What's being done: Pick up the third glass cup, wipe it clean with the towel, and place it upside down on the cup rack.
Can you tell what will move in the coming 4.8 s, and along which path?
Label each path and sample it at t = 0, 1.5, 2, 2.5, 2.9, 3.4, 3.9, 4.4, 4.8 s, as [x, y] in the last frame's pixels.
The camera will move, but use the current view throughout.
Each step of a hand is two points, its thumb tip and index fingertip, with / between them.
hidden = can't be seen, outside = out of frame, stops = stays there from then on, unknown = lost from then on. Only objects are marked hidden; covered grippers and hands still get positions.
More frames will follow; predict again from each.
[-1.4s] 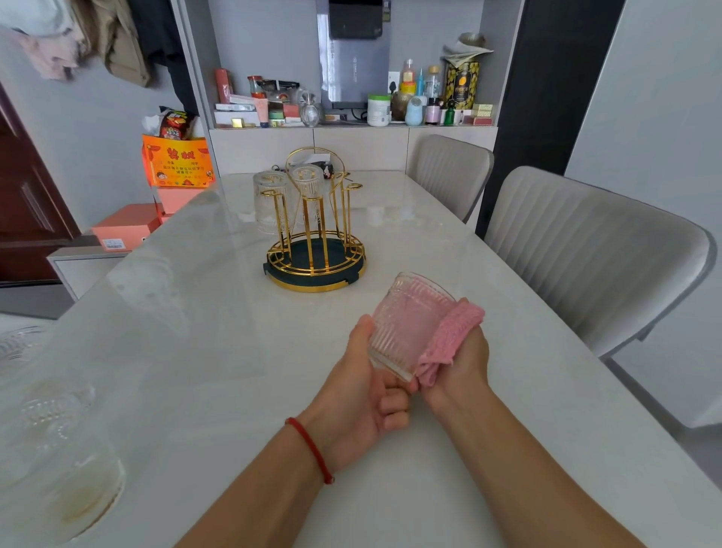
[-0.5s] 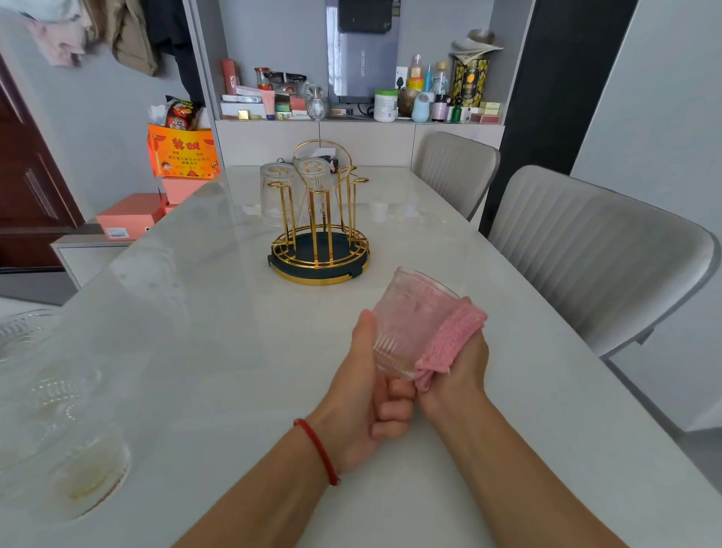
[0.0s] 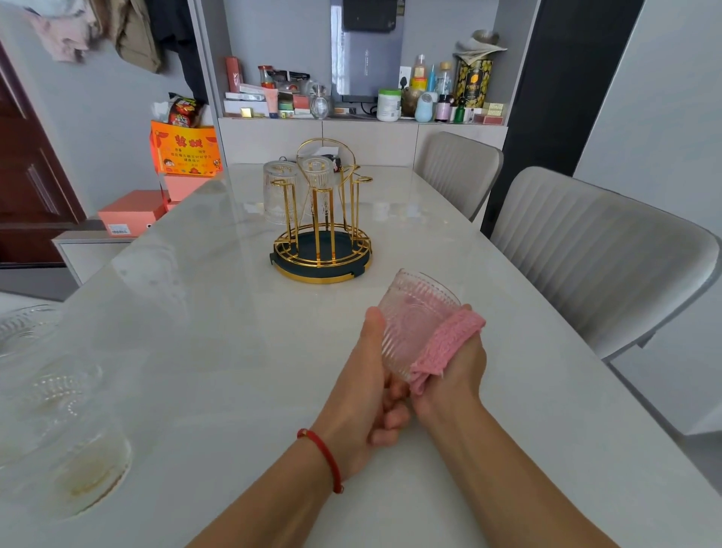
pink towel: [447, 345] hidden [455, 334] [434, 324] [396, 336] [375, 326] [354, 358] [352, 380] [371, 363]
ribbed clear glass cup: [415, 323] [408, 324] [400, 327] [352, 324] [357, 322] [336, 322] [343, 337] [341, 356] [356, 348]
left hand: [376, 309]/[406, 382] [363, 309]/[412, 390] [366, 303]/[391, 372] [321, 296]/[333, 350] [326, 298]/[348, 344] [310, 295]/[328, 337] [313, 289]/[311, 336] [321, 306]/[312, 350] [329, 287]/[321, 325]

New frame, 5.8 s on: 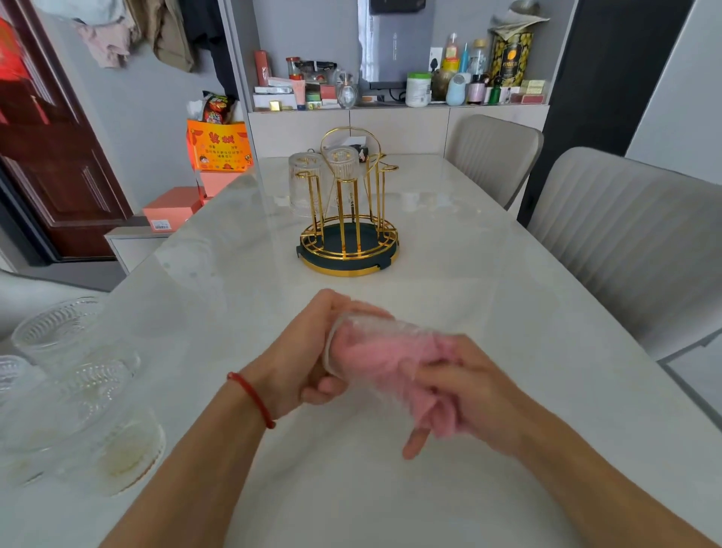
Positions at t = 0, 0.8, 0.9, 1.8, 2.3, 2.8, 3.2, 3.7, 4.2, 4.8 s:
pink towel: [402, 371] [402, 363] [403, 359] [412, 359] [415, 354] [423, 345] [440, 340] [447, 348] [452, 342] [451, 340]
ribbed clear glass cup: [380, 355] [390, 352] [389, 347] [393, 346] [392, 343] [396, 337] [393, 328] [400, 339] [402, 335] [407, 335]
left hand: [353, 305]/[387, 332] [346, 293]/[367, 317] [344, 290]/[375, 301] [357, 286]/[363, 327] [354, 286]/[365, 329] [359, 285]/[375, 331] [369, 305]/[381, 281] [369, 343]/[380, 291] [373, 330]/[376, 291] [377, 327]/[384, 299]
right hand: [405, 374]/[413, 397] [408, 355]/[429, 351] [438, 350]/[444, 340] [416, 342]/[441, 345] [417, 327]/[429, 340] [448, 330]/[441, 331] [461, 321]/[466, 332] [466, 322]/[471, 331] [469, 314]/[487, 331] [468, 312]/[485, 332]

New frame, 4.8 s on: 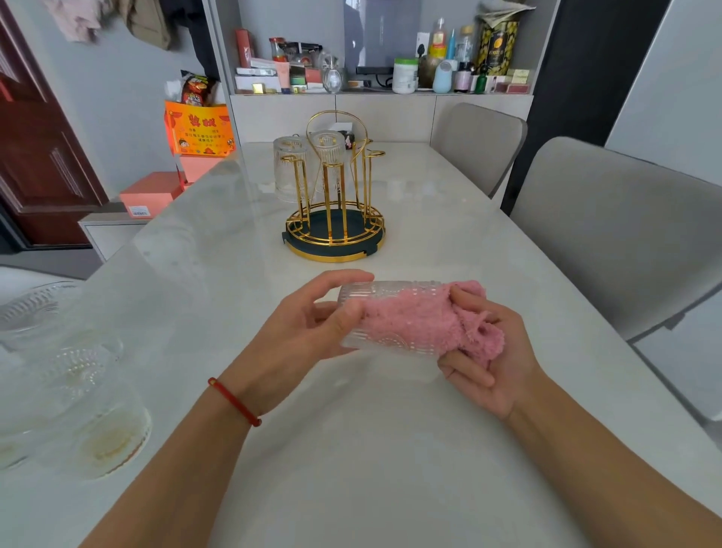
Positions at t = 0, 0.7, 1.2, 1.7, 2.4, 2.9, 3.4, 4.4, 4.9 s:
pink towel: [435, 321] [437, 317] [439, 318] [454, 306] [427, 300] [412, 342] [419, 327] [428, 329] [432, 322]
ribbed clear glass cup: [393, 316] [388, 313] [390, 314] [378, 303] [364, 313] [366, 321] [368, 327] [369, 326] [375, 323]
left hand: [364, 308]/[371, 281] [357, 324]/[358, 276] [369, 349]/[362, 290] [357, 339]/[351, 285] [321, 285]/[365, 287] [326, 281]/[356, 311] [335, 284]/[372, 332] [335, 291]/[350, 332] [342, 287]/[355, 326]
right hand: [452, 294]/[468, 312] [459, 296]/[468, 304] [456, 293]/[472, 302] [490, 288]/[485, 284] [407, 286]/[388, 267] [388, 319]/[375, 319] [408, 306]/[398, 329] [411, 317]/[404, 331] [413, 308]/[398, 315]

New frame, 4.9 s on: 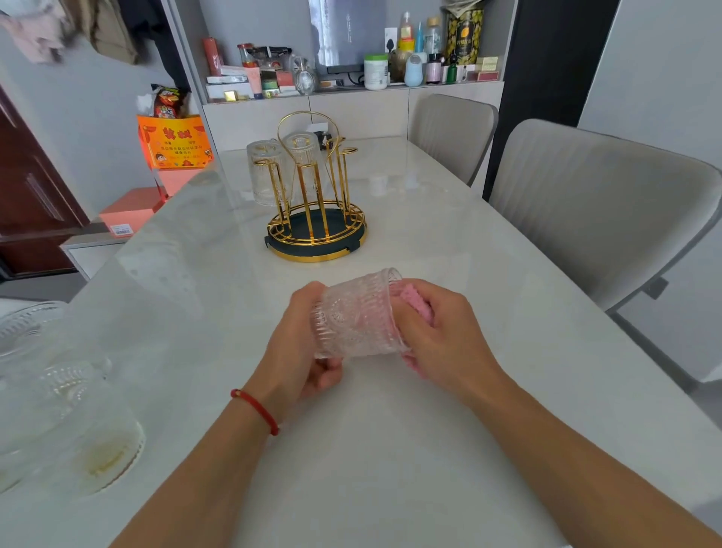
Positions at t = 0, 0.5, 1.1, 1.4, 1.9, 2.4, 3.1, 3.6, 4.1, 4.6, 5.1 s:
pink towel: [412, 308] [415, 307] [419, 305] [405, 310] [405, 312] [408, 307] [426, 277] [345, 296] [420, 271] [400, 276] [401, 277]
ribbed clear glass cup: [358, 315] [363, 331] [361, 323] [359, 340] [354, 341] [360, 337] [308, 288] [293, 282] [319, 268] [327, 78] [341, 79]
left hand: [323, 283]/[338, 320] [335, 293]/[357, 341] [329, 287]/[361, 336] [338, 312]/[331, 350] [336, 315]/[323, 346] [333, 301]/[326, 343] [317, 270]/[296, 263] [339, 296]/[308, 245] [362, 293]/[325, 246] [326, 34]/[288, 58] [353, 62]/[319, 74]
right hand: [393, 297]/[379, 305] [399, 297]/[390, 275] [398, 291]/[399, 264] [391, 313]/[393, 263] [385, 318]/[386, 261] [389, 317]/[394, 259] [411, 283]/[414, 253] [346, 336]/[321, 302] [419, 268]/[397, 269] [403, 247]/[394, 250] [397, 251]/[394, 253]

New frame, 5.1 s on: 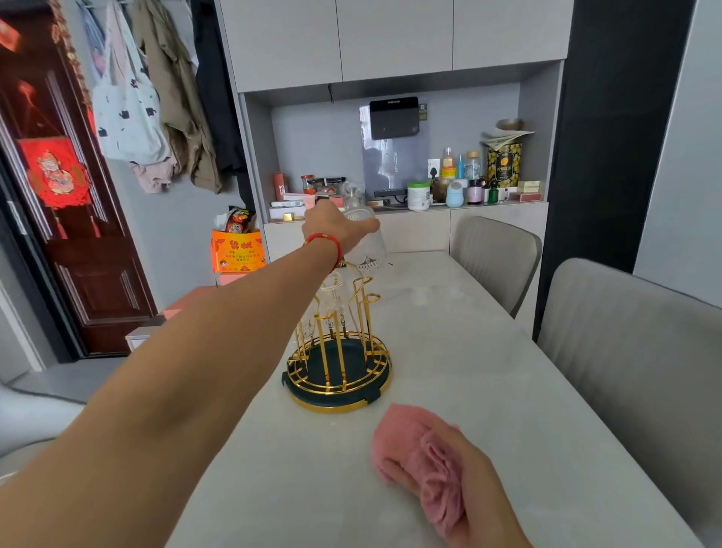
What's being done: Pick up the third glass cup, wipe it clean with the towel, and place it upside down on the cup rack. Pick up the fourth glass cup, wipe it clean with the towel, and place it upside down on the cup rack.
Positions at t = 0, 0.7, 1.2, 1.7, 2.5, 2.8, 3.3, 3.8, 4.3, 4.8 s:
pink towel: [420, 461] [416, 461] [382, 480] outside outside outside [382, 502] [392, 467] [381, 507] [420, 514]
ribbed clear glass cup: [363, 237] [362, 275] [362, 302] stops
ribbed clear glass cup: outside outside outside outside outside outside outside [311, 486] [322, 515] [359, 516]
ribbed clear glass cup: outside outside outside outside outside [131, 533] [127, 538] stops
left hand: [379, 217]/[346, 228] [392, 293]/[350, 266] [215, 345]/[217, 326] outside outside/[58, 489] outside/[85, 487] outside/[237, 541] [350, 502]/[316, 439] outside/[329, 454] [365, 507]/[366, 464]
right hand: [414, 428]/[415, 421] [413, 434]/[408, 429] [374, 475]/[376, 471] outside [307, 540]/[312, 523] outside/[353, 544] [419, 502]/[381, 457] [397, 429]/[376, 421] [398, 455]/[359, 453] [453, 450]/[396, 448]

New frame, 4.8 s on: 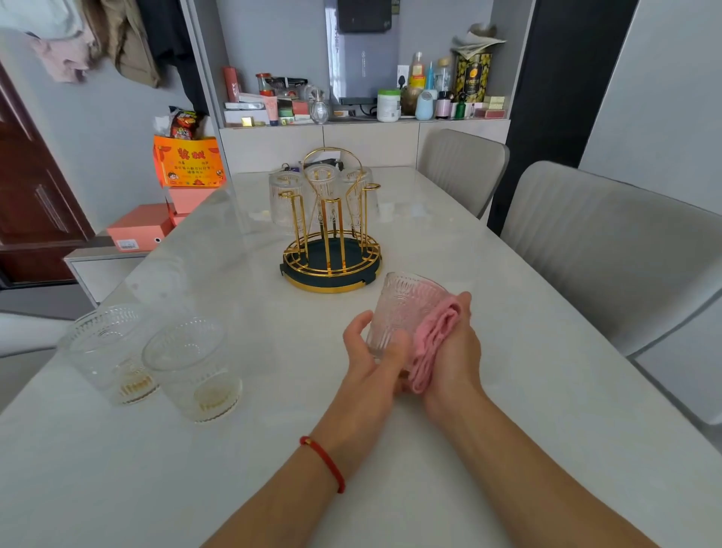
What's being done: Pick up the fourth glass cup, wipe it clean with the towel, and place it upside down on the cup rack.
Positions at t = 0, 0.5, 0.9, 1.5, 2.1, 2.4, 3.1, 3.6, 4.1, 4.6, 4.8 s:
pink towel: [433, 337] [444, 339] [437, 336] [448, 339] [448, 342] [439, 345] [441, 348] [444, 349] [445, 347] [444, 350] [452, 351]
left hand: [403, 322]/[389, 306] [385, 316]/[395, 337] [370, 314]/[410, 378] [376, 312]/[398, 382] [371, 313]/[407, 384] [372, 320]/[403, 370] [378, 320]/[399, 396] [391, 326]/[403, 385] [388, 324]/[413, 398] [383, 322]/[403, 398] [375, 319]/[406, 390]
right hand: [461, 288]/[411, 296] [459, 306]/[417, 301] [464, 292]/[415, 294] [448, 324]/[434, 313] [446, 325]/[422, 313] [454, 318]/[414, 313] [453, 324]/[410, 316] [461, 321]/[415, 320] [457, 316]/[413, 311] [456, 319]/[412, 311] [448, 325]/[420, 311]

